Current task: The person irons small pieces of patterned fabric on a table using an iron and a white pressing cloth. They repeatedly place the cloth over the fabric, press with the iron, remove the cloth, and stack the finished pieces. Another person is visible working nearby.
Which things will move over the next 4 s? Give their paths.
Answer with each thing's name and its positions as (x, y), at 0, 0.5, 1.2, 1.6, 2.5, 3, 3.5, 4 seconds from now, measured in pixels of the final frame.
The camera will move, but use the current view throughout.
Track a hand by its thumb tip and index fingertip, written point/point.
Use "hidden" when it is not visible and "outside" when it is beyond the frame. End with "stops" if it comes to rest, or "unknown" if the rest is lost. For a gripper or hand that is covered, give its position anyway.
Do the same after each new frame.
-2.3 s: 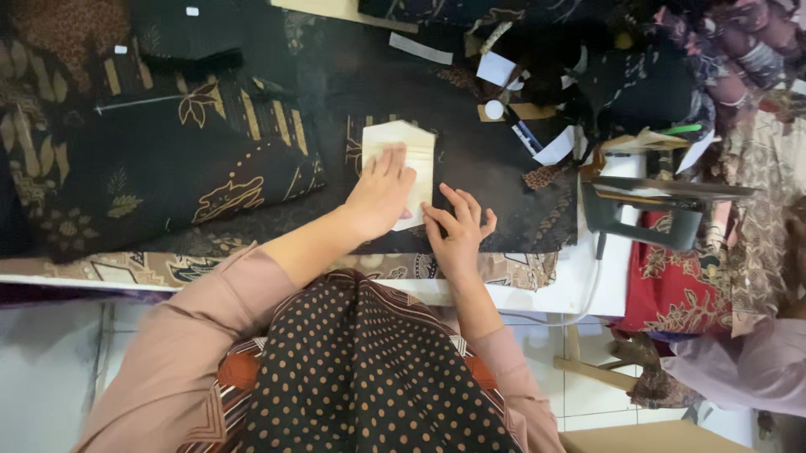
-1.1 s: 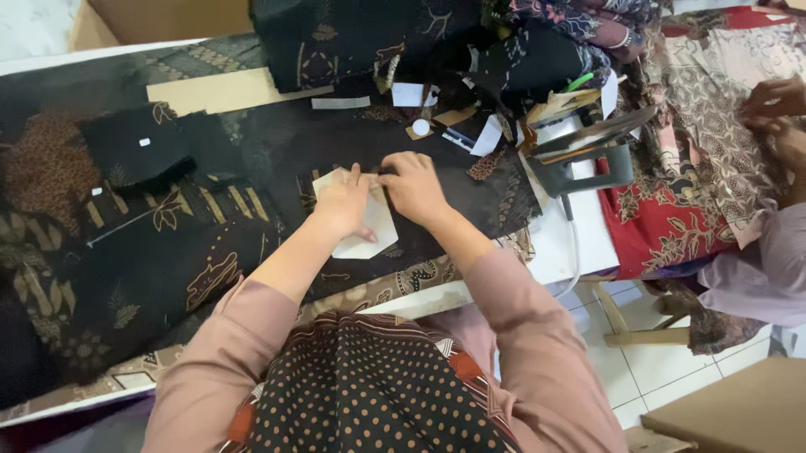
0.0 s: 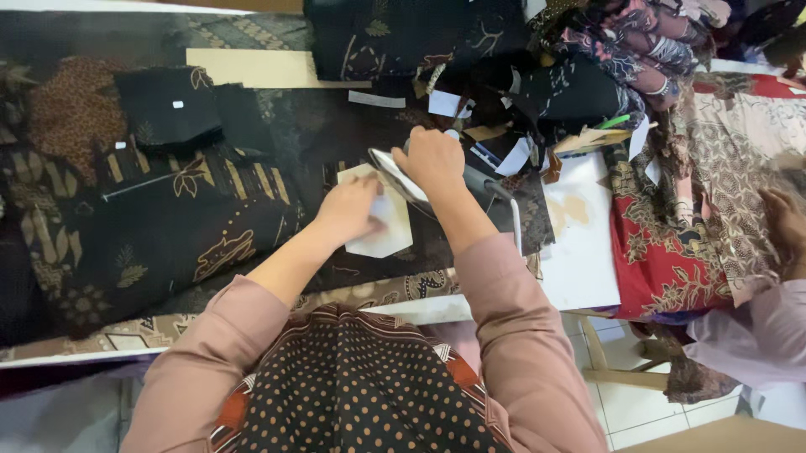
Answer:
clothes iron: (435, 189) (435, 193) (441, 201) (407, 191) (465, 221) (617, 195) stops
left hand: (380, 226)/(375, 186) (352, 164)/(352, 151) (358, 189)/(361, 170) (363, 220)/(362, 204) (365, 234)/(350, 190) (361, 234)/(347, 191) (366, 232)/(348, 190) (364, 238)/(364, 223)
right hand: (394, 152)/(420, 147) (392, 162)/(417, 156) (398, 174)/(422, 164) (363, 166)/(384, 157) (434, 187)/(458, 183) (661, 200)/(648, 199) (381, 164)/(385, 149) (373, 194)/(365, 179)

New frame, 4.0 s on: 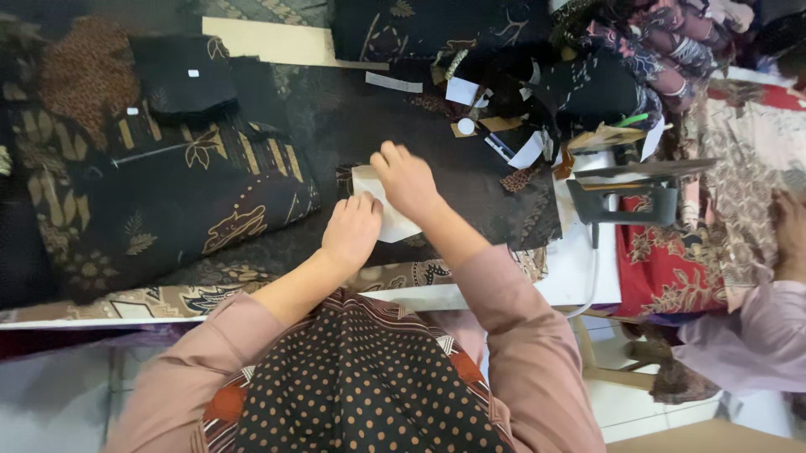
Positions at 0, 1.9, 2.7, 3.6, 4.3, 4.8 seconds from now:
clothes iron: (630, 193) (630, 193) (630, 193) (630, 193) (468, 215) (456, 215)
white pocket-shaped pressing cloth: (384, 205) (370, 182) (375, 174) (377, 185) (378, 186) (381, 199)
small dark patterned fabric piece: (377, 201) (376, 185) (376, 175) (385, 190) (384, 192) (383, 208)
left hand: (372, 221)/(373, 207) (364, 159)/(369, 140) (387, 200)/(409, 182) (406, 215)/(409, 185) (405, 217)/(410, 190) (379, 174)/(406, 157)
right hand: (384, 178)/(377, 163) (379, 223)/(377, 209) (415, 190)/(422, 182) (618, 215)/(680, 232) (441, 186)/(475, 189) (428, 192)/(460, 192)

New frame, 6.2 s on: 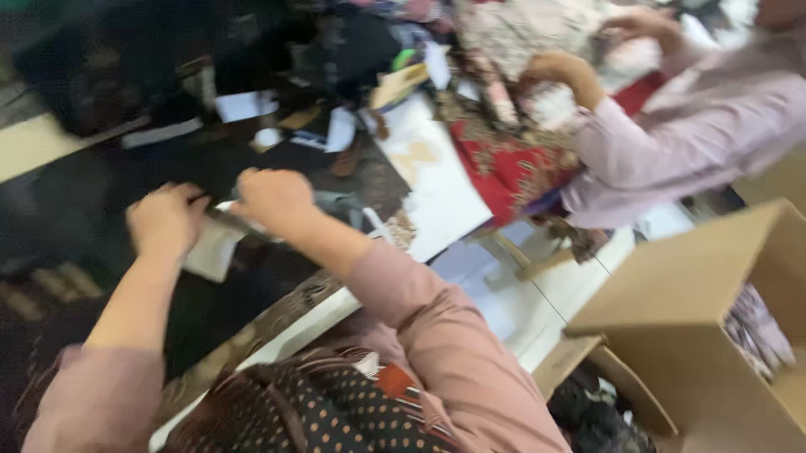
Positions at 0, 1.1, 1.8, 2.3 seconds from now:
clothes iron: (283, 218) (253, 228) (274, 234) (245, 211)
white pocket-shaped pressing cloth: (212, 247) (206, 259) (212, 263) (219, 250)
small dark patterned fabric piece: (220, 248) (215, 259) (220, 265) (227, 251)
left hand: (205, 200)/(199, 196) (168, 242)/(164, 236) (189, 249)/(185, 241) (234, 263)/(202, 246)
right hand: (230, 209)/(257, 191) (206, 225)/(228, 198) (223, 233)/(250, 211) (185, 213)/(210, 184)

